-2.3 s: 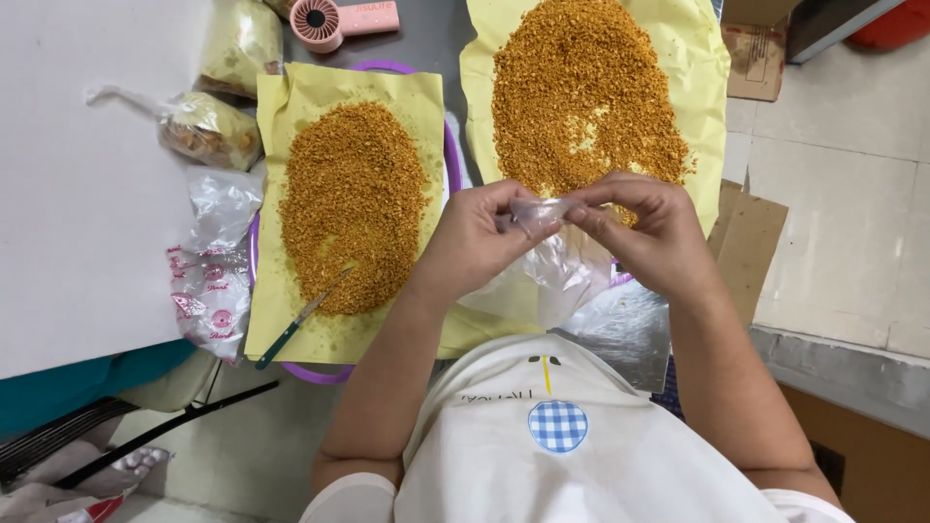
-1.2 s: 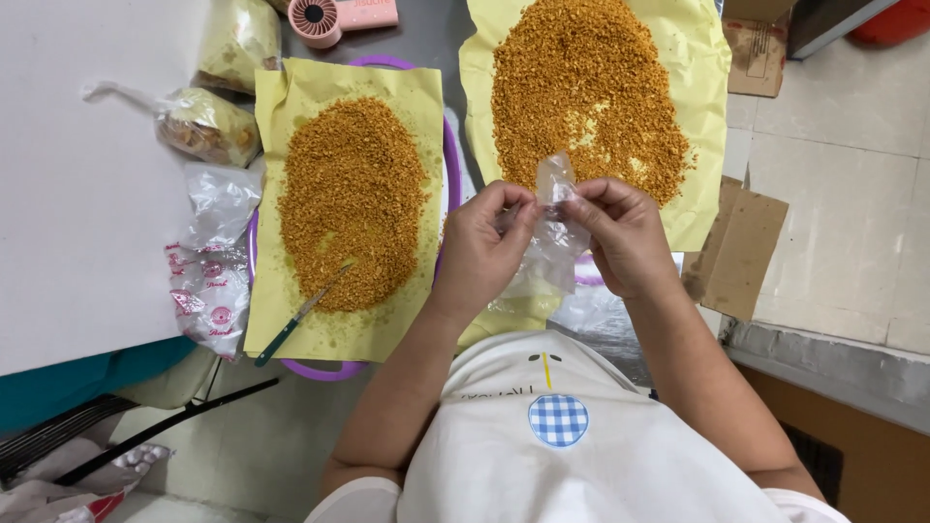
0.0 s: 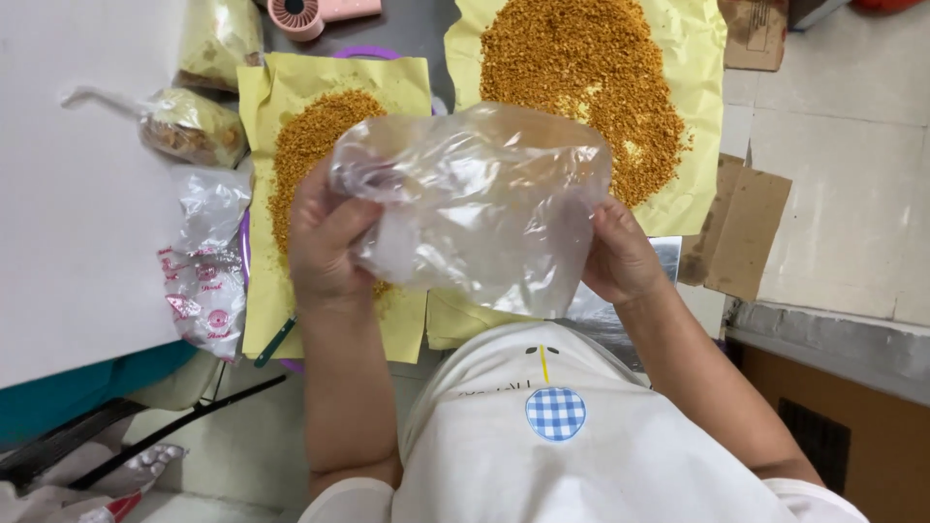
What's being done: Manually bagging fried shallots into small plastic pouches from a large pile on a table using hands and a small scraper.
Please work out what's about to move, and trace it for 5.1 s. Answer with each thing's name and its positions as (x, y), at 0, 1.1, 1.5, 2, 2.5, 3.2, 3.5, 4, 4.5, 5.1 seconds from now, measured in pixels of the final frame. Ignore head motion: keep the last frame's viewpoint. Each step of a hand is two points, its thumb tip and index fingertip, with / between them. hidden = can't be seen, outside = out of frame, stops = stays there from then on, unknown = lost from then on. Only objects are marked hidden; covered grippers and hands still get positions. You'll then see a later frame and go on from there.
clear plastic pouch: (472, 203) (429, 210) (449, 193) (559, 210) (548, 222) (523, 215) (518, 202) (415, 102) (331, 81) (353, 84)
clear plastic pouch: hidden hidden hidden hidden hidden hidden hidden (454, 248) (440, 209) (496, 229)
left hand: (374, 200)/(369, 159) (318, 186)/(304, 157) (305, 180)/(288, 162) (531, 236)/(527, 210) (535, 242)/(521, 226) (502, 212)/(503, 206) (468, 214)/(484, 169) (371, 160)/(328, 113) (300, 145)/(244, 113) (370, 132)/(297, 96)
right hand: (591, 206)/(569, 196) (593, 203)/(567, 198) (600, 203)/(609, 200) (539, 225)/(555, 220) (525, 232)/(541, 230) (566, 223)/(548, 231) (577, 210)/(541, 189) (545, 253)/(541, 249) (551, 239)/(542, 222) (572, 230)/(579, 217)

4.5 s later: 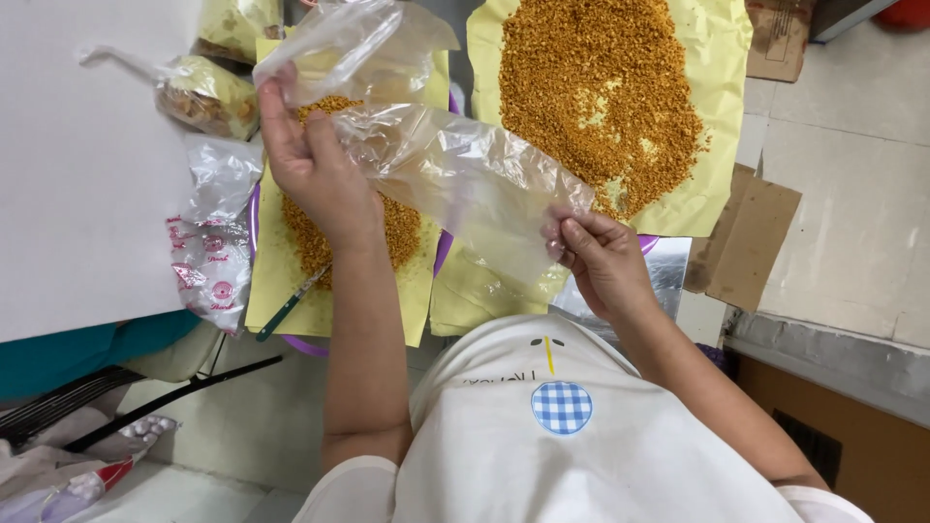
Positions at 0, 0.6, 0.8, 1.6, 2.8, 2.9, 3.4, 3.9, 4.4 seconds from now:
clear plastic pouch: (356, 51) (381, 51) (445, 73) (517, 124) (576, 146) (588, 149) (614, 146) (609, 191) (667, 260)
clear plastic pouch: (465, 182) (519, 205) (525, 211) (540, 219) hidden hidden (483, 253) stops
left hand: (320, 114)/(267, 77) (395, 104)/(324, 60) (528, 176)/(469, 113) (506, 198)/(449, 129) (590, 221)/(594, 171) (601, 229)/(617, 184) (640, 261)/(677, 235) (563, 172)/(548, 161) (553, 162)/(585, 114)
right hand: (564, 228)/(556, 211) (588, 219)/(596, 207) (576, 209)/(585, 212) (583, 214)/(601, 207) (572, 223)/(568, 201) (583, 216)/(579, 199) (613, 195)/(605, 169) (649, 160)/(629, 141) (706, 219)/(619, 187)

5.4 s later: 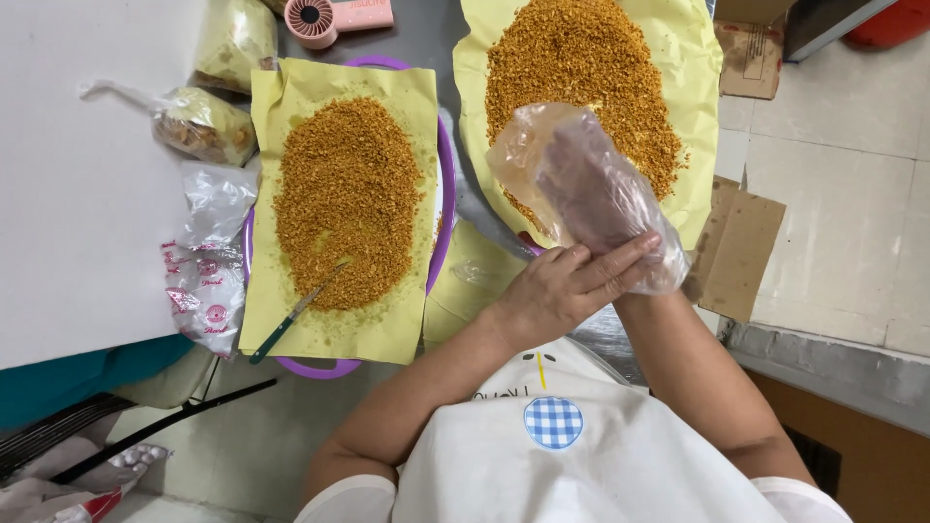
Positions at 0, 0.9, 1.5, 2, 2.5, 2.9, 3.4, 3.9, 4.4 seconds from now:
clear plastic pouch: (589, 192) (594, 179) (594, 168) (577, 158) (544, 154) (530, 162) (511, 153) outside (393, 41)
left hand: (609, 277)/(653, 262) (578, 239)/(588, 242) (563, 223)/(555, 228) (533, 205)/(537, 192) (519, 186)/(519, 182) (504, 185)/(515, 170) (476, 162)/(490, 143) (368, 46)/(330, 9) (390, 93)/(383, 75)
right hand: (642, 253)/(623, 219) (570, 193)/(573, 161) (578, 188)/(577, 184) (546, 189)/(527, 186) (531, 196)/(515, 181) (541, 181)/(541, 170) (554, 145)/(527, 125) (616, 212)/(628, 222) (668, 257)/(678, 260)

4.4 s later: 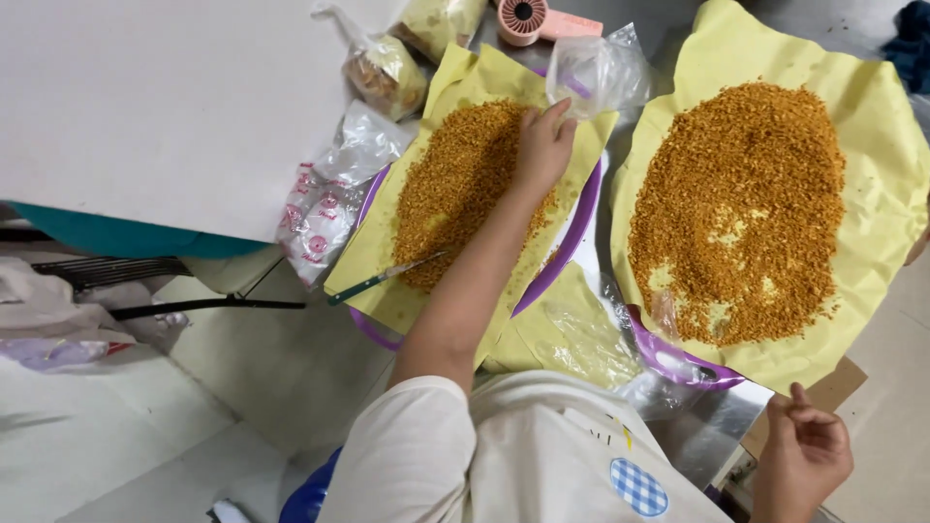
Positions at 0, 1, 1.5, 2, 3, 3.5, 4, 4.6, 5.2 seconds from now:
translucent flat plastic pouches: (360, 145) (372, 111) (360, 120) (570, 240) (632, 305) (633, 303) (638, 289) stops
left hand: (568, 121)/(568, 99) (348, 116)/(345, 112) (338, 139)/(334, 144) (522, 237)/(521, 225) (573, 282)/(564, 265) (647, 359)/(647, 275) (607, 288)/(625, 281) (623, 288)/(619, 288) (625, 291)/(622, 287)
right hand: (777, 404)/(790, 414) (923, 493)/(852, 439) (859, 429)/(816, 437) (597, 289)/(621, 232) (697, 314)/(708, 310) (643, 287)/(670, 299) (650, 302)/(661, 297) (657, 313)/(660, 298) (630, 312)/(648, 301)

